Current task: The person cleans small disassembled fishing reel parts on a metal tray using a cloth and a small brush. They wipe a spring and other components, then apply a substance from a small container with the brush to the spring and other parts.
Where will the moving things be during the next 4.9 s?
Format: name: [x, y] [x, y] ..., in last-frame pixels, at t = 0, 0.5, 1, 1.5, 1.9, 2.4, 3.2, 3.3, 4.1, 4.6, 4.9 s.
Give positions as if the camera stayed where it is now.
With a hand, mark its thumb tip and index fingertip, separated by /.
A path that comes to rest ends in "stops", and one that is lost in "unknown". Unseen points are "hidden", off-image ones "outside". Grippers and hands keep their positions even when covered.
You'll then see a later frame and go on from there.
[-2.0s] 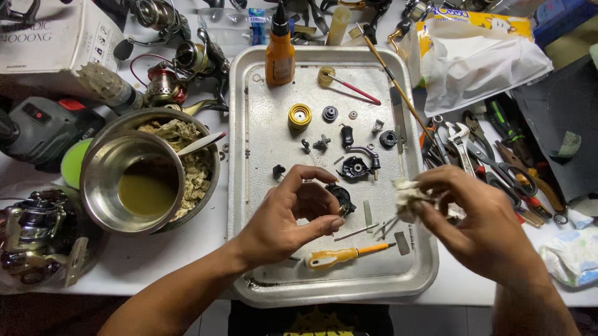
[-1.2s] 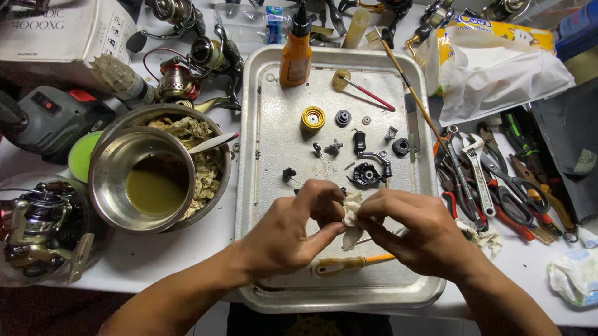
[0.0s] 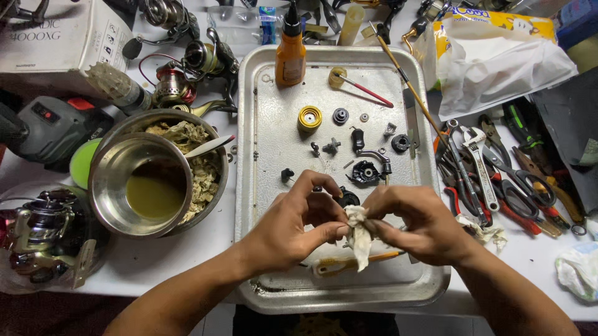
crumpled white cloth: [359, 235] [369, 205] [360, 215] [354, 211] [363, 222] [387, 204] [389, 204] [364, 225] [370, 230] [385, 196] [385, 211]
small brass pinion gear shaft: [343, 227] [350, 214] [355, 217] [354, 217] [354, 217] [354, 217] [355, 217] [355, 217] [357, 216] [358, 215] [351, 214]
left hand: [347, 228]/[340, 194] [345, 221]/[335, 187] [351, 225]/[346, 223] [345, 226]/[345, 222] [347, 231]/[350, 225] [345, 223]/[339, 226] [349, 222]/[344, 222] [347, 223]/[344, 222] [350, 226]/[347, 231] [350, 222]/[345, 218] [347, 221]/[345, 221]
right hand: [363, 224]/[366, 226] [386, 194]/[380, 182] [369, 218]/[365, 211] [361, 230]/[356, 195] [367, 230]/[352, 212] [392, 222]/[388, 198] [380, 217]/[377, 205] [374, 222]/[354, 221] [388, 225]/[362, 225] [380, 206]/[369, 198] [391, 217]/[374, 202]

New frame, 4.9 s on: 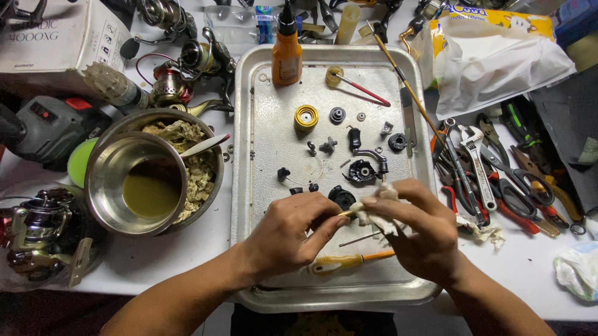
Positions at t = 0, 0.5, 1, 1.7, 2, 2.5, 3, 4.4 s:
crumpled white cloth: [381, 211] [359, 216] [360, 225] [365, 220] [363, 227] [366, 224] [373, 223] [368, 220]
small brass pinion gear shaft: [347, 214] hidden hidden hidden hidden hidden [356, 229] [353, 218]
left hand: [343, 221]/[341, 220] [339, 222]/[340, 220] [342, 228]/[343, 224] [346, 227]/[344, 222] [348, 233]/[349, 230] [347, 227]/[352, 228] [349, 233]/[348, 228] [345, 224]/[342, 218]
right hand: [387, 217]/[370, 202] [357, 229]/[361, 199] [360, 234]/[353, 213] [372, 231]/[361, 226] [371, 238]/[364, 232] [370, 232]/[364, 229] [375, 216]/[368, 235] [375, 222]/[359, 209]

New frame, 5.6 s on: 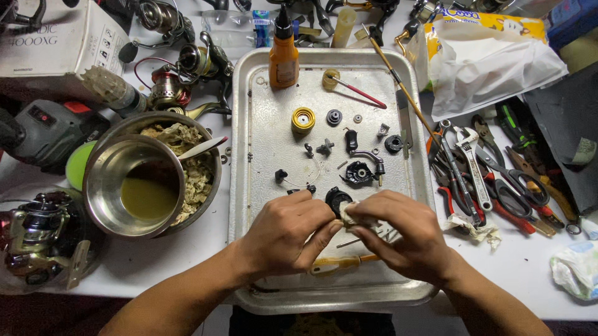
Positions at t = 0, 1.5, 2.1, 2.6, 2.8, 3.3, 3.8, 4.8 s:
crumpled white cloth: [355, 217] [352, 204] [350, 202] [358, 197] [369, 189] [368, 188] [364, 197] [367, 220]
small brass pinion gear shaft: hidden hidden [337, 207] [338, 200] [339, 196] [335, 197] [335, 200] [347, 219]
left hand: [338, 225]/[322, 230] [340, 220]/[334, 212] [336, 215]/[331, 215] [335, 214]/[331, 222] [332, 205]/[329, 219] [329, 203]/[336, 221] [333, 208]/[337, 231] [342, 226]/[331, 244]
right hand: [351, 231]/[350, 213] [354, 216]/[348, 203] [355, 218]/[347, 202] [362, 207]/[348, 195] [368, 196]/[365, 186] [362, 199]/[348, 186] [353, 204]/[338, 194] [352, 226]/[350, 213]

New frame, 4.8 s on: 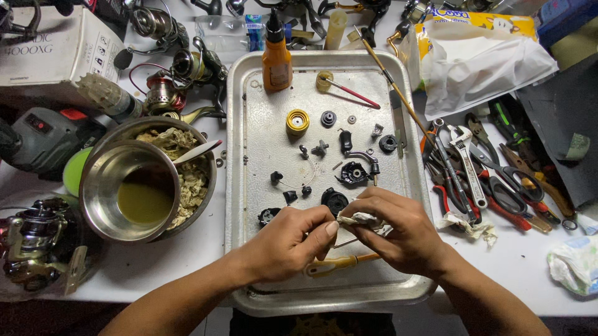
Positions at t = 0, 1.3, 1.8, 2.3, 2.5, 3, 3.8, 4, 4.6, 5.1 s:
crumpled white cloth: [363, 221] [369, 195] [364, 217] [354, 226] [352, 224] [361, 194] [338, 220] [343, 227] [345, 218] [351, 218]
small brass pinion gear shaft: [342, 220] [331, 205] [344, 215] [341, 222] [339, 218] [332, 211] hidden hidden hidden [336, 222]
left hand: [337, 227]/[327, 245] [322, 203]/[322, 233] [341, 233]/[330, 223] [339, 229]/[336, 221] [334, 224]/[334, 216] [333, 221]/[316, 194] [328, 228]/[321, 204] [326, 231]/[330, 212] [335, 227]/[332, 238] [338, 227]/[331, 225]
right hand: [348, 228]/[345, 215] [361, 201]/[350, 182] [349, 222]/[345, 223] [342, 228]/[340, 236] [346, 226]/[334, 225] [363, 197]/[361, 183] [347, 233]/[341, 207] [339, 232]/[337, 214] [352, 234]/[347, 221] [354, 221]/[357, 218]

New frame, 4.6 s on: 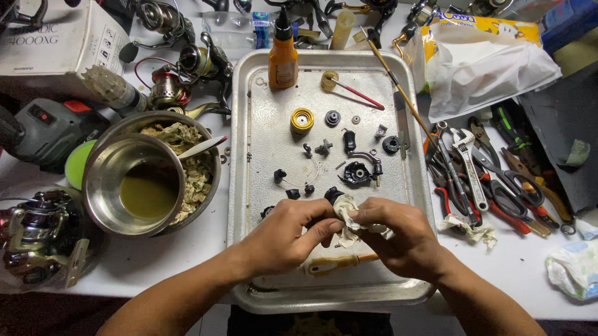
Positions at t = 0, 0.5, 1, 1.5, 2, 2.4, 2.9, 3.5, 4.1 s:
crumpled white cloth: [349, 217] [355, 216] [367, 200] [350, 212] [356, 201] [360, 202] [373, 194] [394, 228] [403, 225]
small brass pinion gear shaft: hidden [341, 220] [346, 210] [342, 210] [338, 209] [351, 226] [355, 242] [350, 223] [348, 218]
left hand: [340, 225]/[336, 236] [343, 225]/[335, 223] [338, 220]/[333, 216] [340, 227]/[343, 219] [337, 212]/[335, 209] [343, 220]/[346, 220] [348, 237]/[349, 238] [347, 232]/[344, 224] [341, 222]/[340, 217]
right hand: [356, 232]/[351, 219] [358, 220]/[360, 216] [371, 207]/[367, 197] [358, 229]/[354, 217] [365, 202]/[356, 188] [368, 209]/[367, 195] [369, 208]/[378, 195] [359, 231]/[357, 216] [392, 201]/[409, 208]

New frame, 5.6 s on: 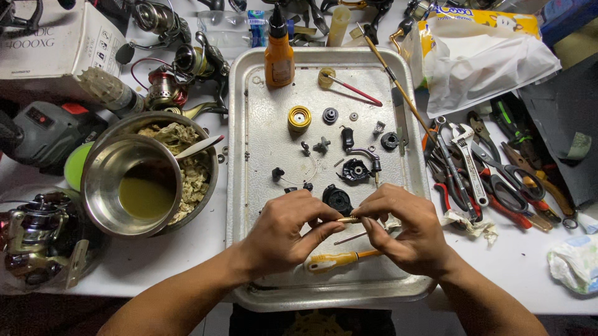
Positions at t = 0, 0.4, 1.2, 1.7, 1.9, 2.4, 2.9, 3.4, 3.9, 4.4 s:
small brass pinion gear shaft: [349, 220] [345, 214] [335, 198] [336, 202] [341, 210] [348, 216] [350, 222] [314, 183] [301, 156] [301, 151]
left hand: [344, 223]/[343, 221] [336, 213]/[337, 216] [321, 198]/[325, 209] [325, 207]/[327, 212] [335, 213]/[334, 213] [341, 224]/[338, 222] [340, 227]/[337, 225] [301, 181]/[311, 198] [288, 162]/[293, 166] [293, 157]/[294, 158]
right hand: [361, 218]/[355, 216] [387, 187]/[380, 178] [445, 145]/[438, 139] [424, 155]/[426, 151] [379, 204]/[374, 193] [361, 221]/[361, 217] [362, 229]/[359, 226] [384, 173]/[387, 190] [397, 151]/[399, 133] [362, 95]/[363, 80]

